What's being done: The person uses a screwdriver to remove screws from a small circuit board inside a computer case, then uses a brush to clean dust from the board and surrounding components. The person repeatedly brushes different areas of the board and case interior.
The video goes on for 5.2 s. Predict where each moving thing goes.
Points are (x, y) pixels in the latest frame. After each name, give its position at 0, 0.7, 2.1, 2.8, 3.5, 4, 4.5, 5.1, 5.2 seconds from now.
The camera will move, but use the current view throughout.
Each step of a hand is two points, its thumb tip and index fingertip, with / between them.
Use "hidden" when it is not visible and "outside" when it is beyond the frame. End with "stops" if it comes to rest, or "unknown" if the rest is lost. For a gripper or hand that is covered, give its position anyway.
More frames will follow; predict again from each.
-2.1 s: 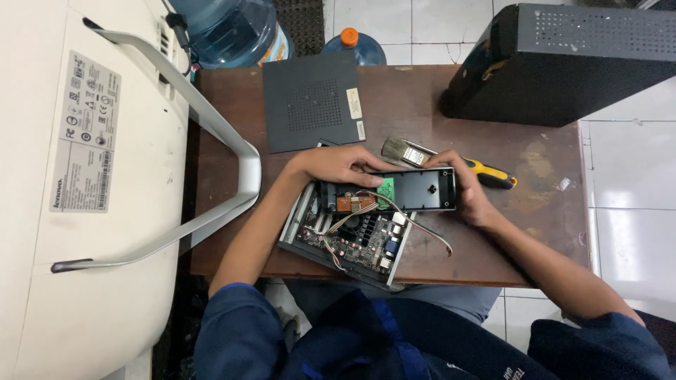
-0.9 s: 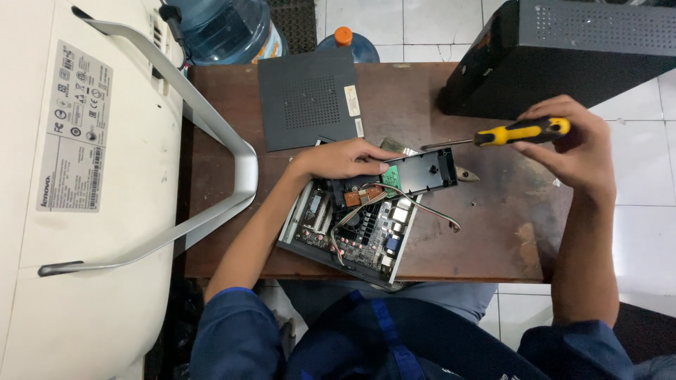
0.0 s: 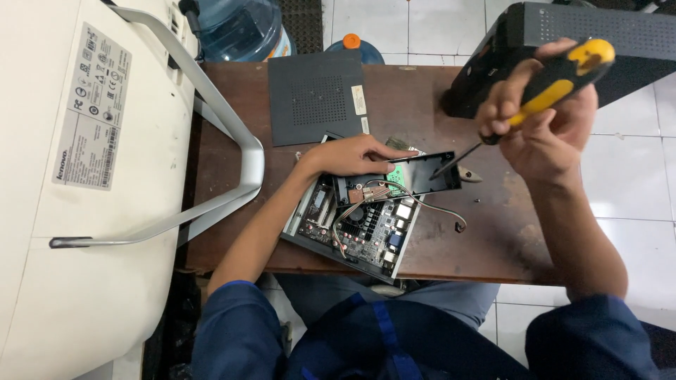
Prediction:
yellow and black screwdriver: (528, 106) (470, 103) (460, 108) (439, 129) (448, 134) (442, 138) (442, 134) stops
right hand: (542, 112)/(542, 60) (469, 121)/(464, 78) (457, 125)/(452, 89) (450, 148)/(462, 115) (445, 156)/(481, 126) (449, 160)/(454, 118) (445, 153)/(456, 112) (459, 142)/(459, 103) (458, 141)/(456, 105)

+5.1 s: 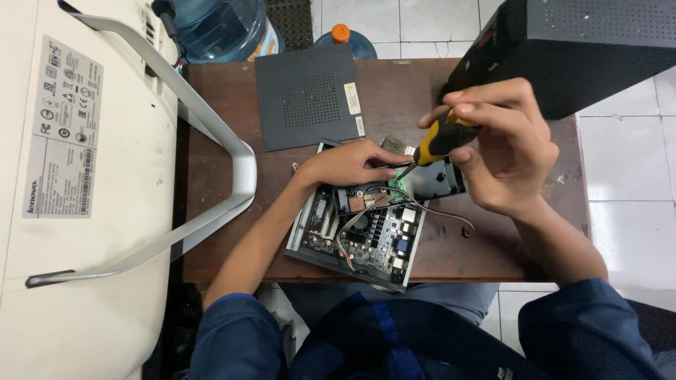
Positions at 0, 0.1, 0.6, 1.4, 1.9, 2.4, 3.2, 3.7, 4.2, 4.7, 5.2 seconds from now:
right hand: (459, 154)/(459, 112) (458, 153)/(454, 114) (434, 181)/(454, 127) (454, 154)/(458, 118) (449, 173)/(466, 129) (466, 156)/(464, 122) (453, 148)/(464, 113) (444, 147)/(470, 100) (435, 152)/(461, 97) (422, 175)/(461, 100) (441, 154)/(446, 103)

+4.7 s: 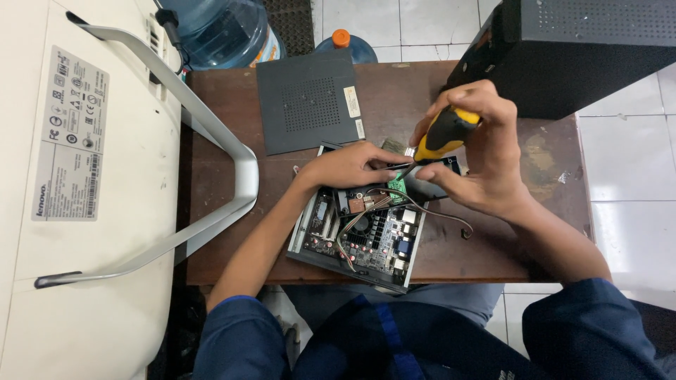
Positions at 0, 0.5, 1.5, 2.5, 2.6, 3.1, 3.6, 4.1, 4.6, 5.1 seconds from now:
yellow and black screwdriver: (440, 136) (433, 139) (438, 145) (442, 145) (451, 147) (445, 148) (439, 147) (440, 139) (446, 132) (435, 140)
right hand: (419, 175)/(455, 101) (438, 155)/(440, 104) (460, 155)/(458, 110) (465, 172)/(460, 124) (457, 163)/(476, 135) (448, 169)/(463, 126) (442, 157)/(458, 129) (443, 145)/(470, 115) (439, 140)/(463, 114) (441, 151)/(455, 116)

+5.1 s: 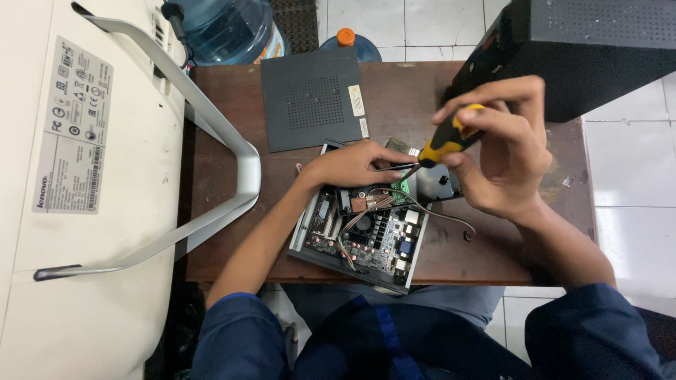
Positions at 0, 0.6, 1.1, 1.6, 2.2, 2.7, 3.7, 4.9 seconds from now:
yellow and black screwdriver: (444, 140) (443, 142) (442, 146) (440, 146) (438, 153) (445, 139) (445, 138) (452, 143)
right hand: (449, 151)/(464, 117) (468, 139)/(457, 117) (479, 144)/(451, 126) (484, 140)/(462, 128) (457, 167)/(463, 133) (470, 147)/(456, 116) (479, 139)/(465, 101) (441, 156)/(488, 125)

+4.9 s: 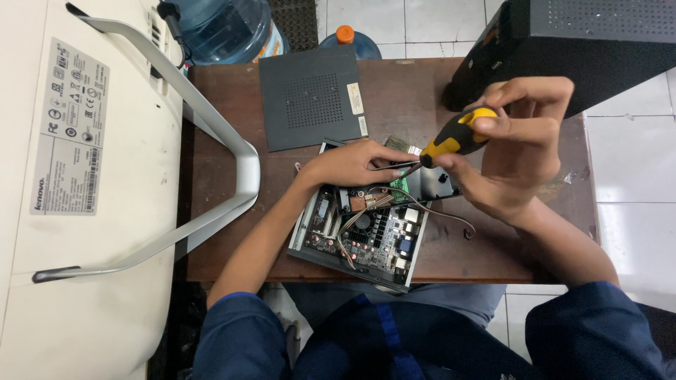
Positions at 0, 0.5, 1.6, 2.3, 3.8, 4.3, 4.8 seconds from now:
yellow and black screwdriver: (450, 140) (445, 144) (445, 143) (441, 135) (442, 131) (438, 130) (440, 124)
right hand: (439, 153)/(486, 122) (442, 160)/(474, 129) (442, 158)/(462, 123) (461, 140)/(453, 108) (441, 142)/(457, 99) (417, 147)/(449, 102) (439, 136)/(459, 88)

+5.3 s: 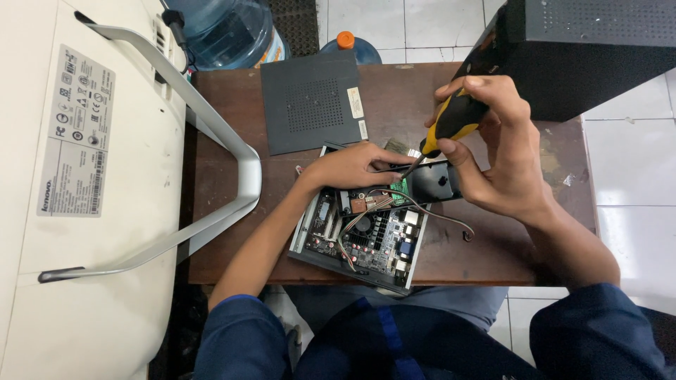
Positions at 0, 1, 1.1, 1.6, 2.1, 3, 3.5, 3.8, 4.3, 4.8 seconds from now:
yellow and black screwdriver: (447, 125) (480, 60) (470, 64) (453, 71) (453, 70) (449, 84) (457, 83) (487, 95) (517, 107) (516, 134)
black front panel with green circuit board: (401, 191) (403, 186) (403, 186) (402, 186) (403, 186) (404, 187) (403, 186) (403, 186) (407, 179) (410, 176)
right hand: (446, 137)/(469, 88) (484, 60)/outside (474, 64)/(490, 8) (460, 74)/(461, 29) (460, 73)/(462, 26) (430, 103)/(447, 56) (445, 93)/(467, 49) (486, 101)/(520, 45) (511, 117)/(565, 67) (501, 152)/(556, 94)

